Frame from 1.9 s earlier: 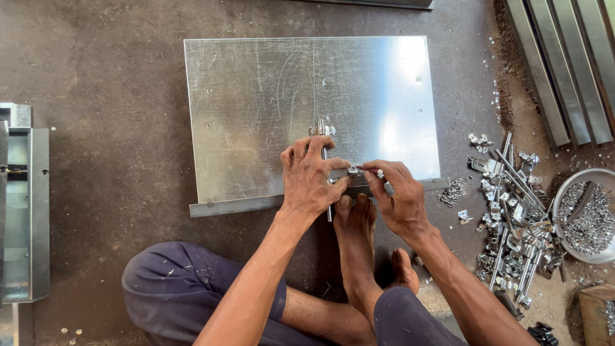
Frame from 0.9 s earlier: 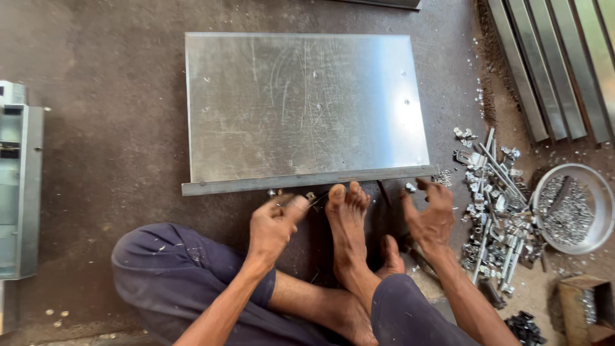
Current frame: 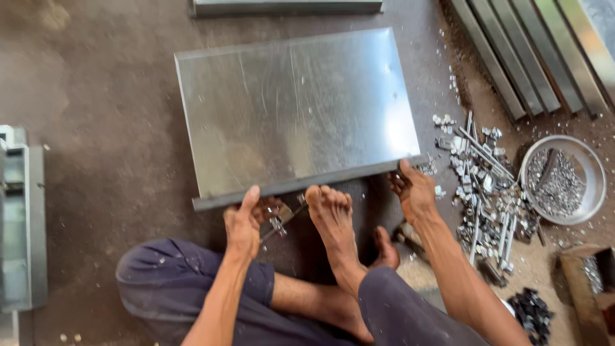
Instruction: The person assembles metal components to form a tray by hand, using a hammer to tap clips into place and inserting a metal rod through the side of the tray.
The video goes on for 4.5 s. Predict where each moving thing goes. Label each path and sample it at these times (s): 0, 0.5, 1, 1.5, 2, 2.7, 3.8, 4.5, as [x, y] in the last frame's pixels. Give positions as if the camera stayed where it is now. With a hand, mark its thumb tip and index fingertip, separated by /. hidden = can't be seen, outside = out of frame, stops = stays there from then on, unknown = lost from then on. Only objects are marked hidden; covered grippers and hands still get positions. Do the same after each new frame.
wooden-handled hammer: [415, 242] [415, 242] [444, 253] [405, 210] [379, 192] [395, 197] [417, 175] [401, 184]
round-headed steel punch: hidden hidden [297, 224] [310, 150] [315, 155] [324, 154] [347, 133] [333, 120]
left hand: [256, 183]/[266, 185] [258, 193]/[268, 196] [295, 218]/[298, 214] [310, 161]/[305, 144] [312, 160]/[312, 152] [322, 161]/[321, 148] [344, 142]/[348, 128] [342, 131]/[343, 120]
right hand: [406, 159]/[398, 162] [405, 159]/[398, 163] [444, 262]/[461, 250] [419, 259]/[421, 234] [406, 231]/[400, 208] [411, 239]/[411, 219] [427, 218]/[428, 200] [415, 226]/[419, 205]

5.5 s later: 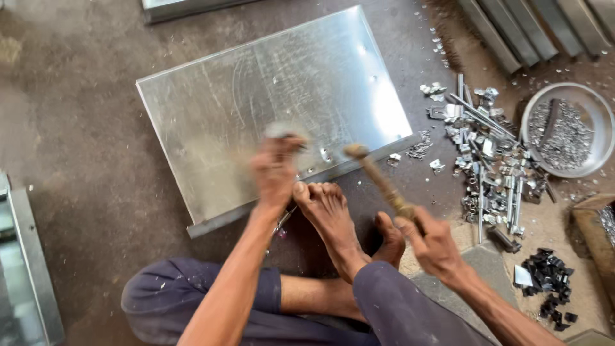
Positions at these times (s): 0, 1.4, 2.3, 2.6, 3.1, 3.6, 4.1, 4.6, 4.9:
galvanized sheet-metal tray: [279, 117] [270, 134] [265, 128] stops
wooden-handled hammer: [386, 188] [382, 196] [316, 163] [309, 167] [318, 162] [318, 164] [320, 163] [338, 139] [328, 143]
round-headed steel punch: [281, 136] [165, 193] [190, 136] [191, 133] [201, 129] [255, 113] [255, 110] [277, 116] [282, 116]
left hand: [286, 133]/[291, 125] [169, 196]/[164, 196] [203, 141]/[207, 141] [206, 139]/[211, 139] [222, 134]/[224, 128] [263, 121]/[262, 113] [264, 118]/[263, 112] [281, 128]/[278, 118] [282, 127]/[279, 115]
right hand: [404, 218]/[402, 212] [405, 228]/[407, 216] [350, 194]/[353, 179] [343, 195]/[345, 177] [350, 194]/[354, 181] [352, 194]/[356, 181] [350, 194]/[354, 180] [367, 179]/[368, 172] [365, 181]/[366, 174]

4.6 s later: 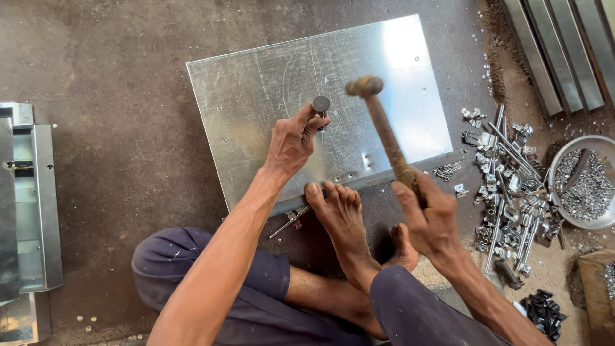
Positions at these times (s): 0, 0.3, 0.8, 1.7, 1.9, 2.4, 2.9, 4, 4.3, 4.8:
wooden-handled hammer: [390, 142] [385, 142] [415, 134] [419, 205] [441, 245] [417, 226] [423, 259] stops
round-headed steel punch: [321, 108] [325, 109] [321, 102] [292, 110] [303, 212] [317, 249] hidden hidden hidden hidden
metal latch with sliding rod: [292, 221] [292, 221] [292, 221] [292, 221] [295, 219] [302, 215] [308, 220] [291, 209] stops
small shiny metal clip: hidden hidden hidden hidden hidden hidden [413, 179] [346, 187] [347, 187] [350, 195]
left hand: [322, 120]/[321, 110] [323, 120]/[323, 108] [324, 104]/[328, 99] [308, 115]/[309, 119] [300, 229]/[298, 221] [303, 224]/[278, 191] [292, 234]/[287, 216] [348, 203]/[348, 190] [352, 206]/[349, 191] [345, 210]/[344, 197]
right hand: [400, 188]/[400, 181] [401, 189]/[401, 182] [413, 194]/[412, 190] [432, 246]/[436, 228] [454, 276]/[462, 259] [415, 199]/[410, 184] [439, 169]/[441, 165] [422, 172]/[421, 169] [362, 200]/[357, 197] [376, 199]/[372, 192]

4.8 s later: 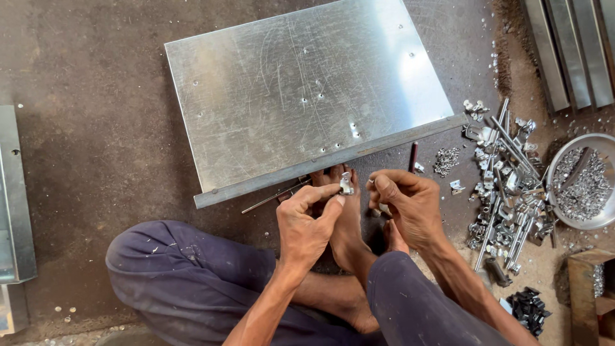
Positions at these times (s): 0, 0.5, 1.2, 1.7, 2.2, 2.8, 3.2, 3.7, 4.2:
galvanized sheet-metal tray: [312, 96] [312, 96] [312, 96] [326, 108] outside [294, 138] [293, 128] [276, 119] [245, 112]
small shiny metal clip: [346, 184] [353, 174] [339, 146] [337, 154] hidden hidden hidden hidden hidden
left hand: [340, 199]/[340, 185] [344, 181]/[350, 168] [332, 146]/[331, 140] [258, 201]/[257, 199] [341, 186]/[386, 186] [298, 161]/[309, 155] [296, 148]/[301, 147] [274, 144]/[281, 146] [260, 159]/[263, 160]
right hand: [373, 188]/[369, 180] [364, 170]/[366, 154] [354, 145]/[349, 134] [346, 185]/[332, 158] [432, 73]/[463, 63] [337, 156]/[322, 158] [331, 136]/[320, 139] [328, 122]/[324, 120] [358, 144]/[361, 136]

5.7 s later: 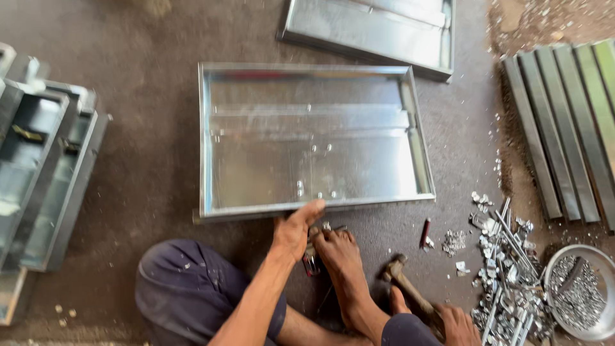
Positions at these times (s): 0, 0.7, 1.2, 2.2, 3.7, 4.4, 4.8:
galvanized sheet-metal tray: [312, 139] [313, 138] [309, 136] [323, 146] [384, 133] stops
wooden-handled hammer: [416, 298] [385, 227] [394, 214] [448, 211] [389, 221] [404, 233] [400, 225]
left hand: [317, 206]/[315, 199] [321, 208]/[317, 202] [319, 208]/[311, 200] [320, 209]/[309, 199] [333, 203]/[319, 186] [333, 205]/[322, 195] [329, 206]/[313, 190]
right hand: [431, 319]/[435, 294] [396, 261]/[388, 265] [393, 253]/[386, 255] [431, 257]/[425, 269] [400, 256]/[400, 268] [394, 261]/[399, 272] [411, 264]/[412, 259]

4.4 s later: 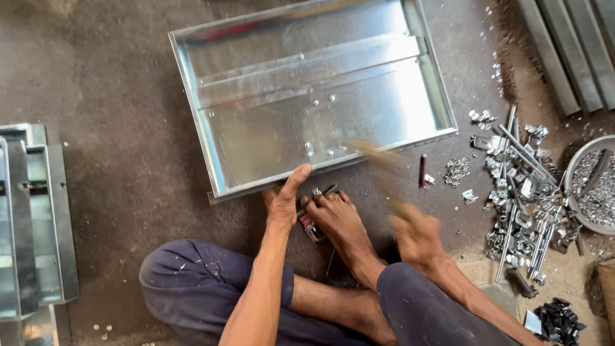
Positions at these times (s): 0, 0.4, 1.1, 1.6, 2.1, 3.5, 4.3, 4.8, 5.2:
galvanized sheet-metal tray: [312, 96] [316, 97] [339, 86] [349, 74] stops
wooden-handled hammer: [389, 185] [386, 176] [414, 198] [461, 233] stops
small shiny metal clip: [430, 179] [430, 179] [430, 179] [410, 185] [390, 192] [382, 192] [377, 199] [376, 202] [380, 187]
left hand: [307, 174]/[296, 164] [304, 175]/[287, 160] [299, 174]/[285, 170] [432, 185]/[438, 183] [394, 195]/[394, 183] [375, 190]/[379, 185] [375, 198]/[378, 193] [374, 200]/[375, 194] [352, 165]/[347, 147]
right hand: [384, 216]/[393, 223] [404, 212]/[405, 207] [414, 239]/[422, 232] [467, 193]/[477, 185] [460, 180]/[464, 183] [397, 187]/[393, 178] [388, 202]/[386, 191] [384, 201]/[385, 197] [399, 185]/[392, 176]

